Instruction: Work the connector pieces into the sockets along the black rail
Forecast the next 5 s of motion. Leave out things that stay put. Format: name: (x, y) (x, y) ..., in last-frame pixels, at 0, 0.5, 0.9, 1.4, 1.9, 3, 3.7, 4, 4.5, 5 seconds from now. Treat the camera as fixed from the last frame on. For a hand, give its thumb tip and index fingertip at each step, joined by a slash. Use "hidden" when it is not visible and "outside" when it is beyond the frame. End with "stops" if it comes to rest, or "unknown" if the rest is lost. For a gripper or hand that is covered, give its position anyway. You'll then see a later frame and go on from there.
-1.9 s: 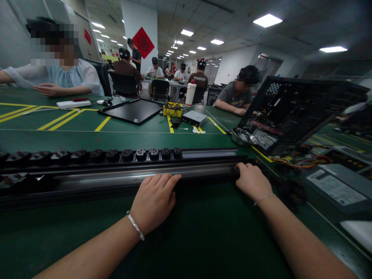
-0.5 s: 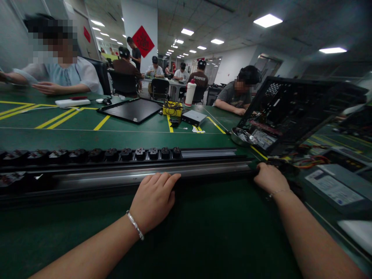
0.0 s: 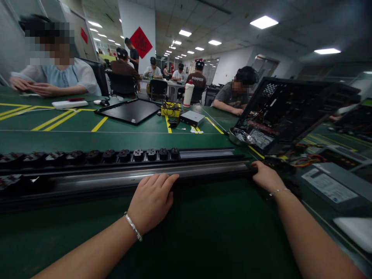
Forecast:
black plug connector piece: (38, 184) (38, 184) (38, 184) (38, 184) hidden (39, 184) (43, 181) (43, 182) (43, 181) (26, 180)
left hand: (169, 190)/(178, 176) (169, 190)/(178, 177) (170, 191)/(179, 176) (102, 199)/(107, 178) (50, 190)/(33, 176) (45, 190)/(40, 179) (45, 187)/(42, 178) (46, 187)/(45, 179) stops
right hand: (257, 177)/(251, 166) (261, 173)/(255, 160) (198, 170)/(196, 155) (183, 169)/(181, 159) (183, 170)/(181, 161) (180, 172)/(179, 162) stops

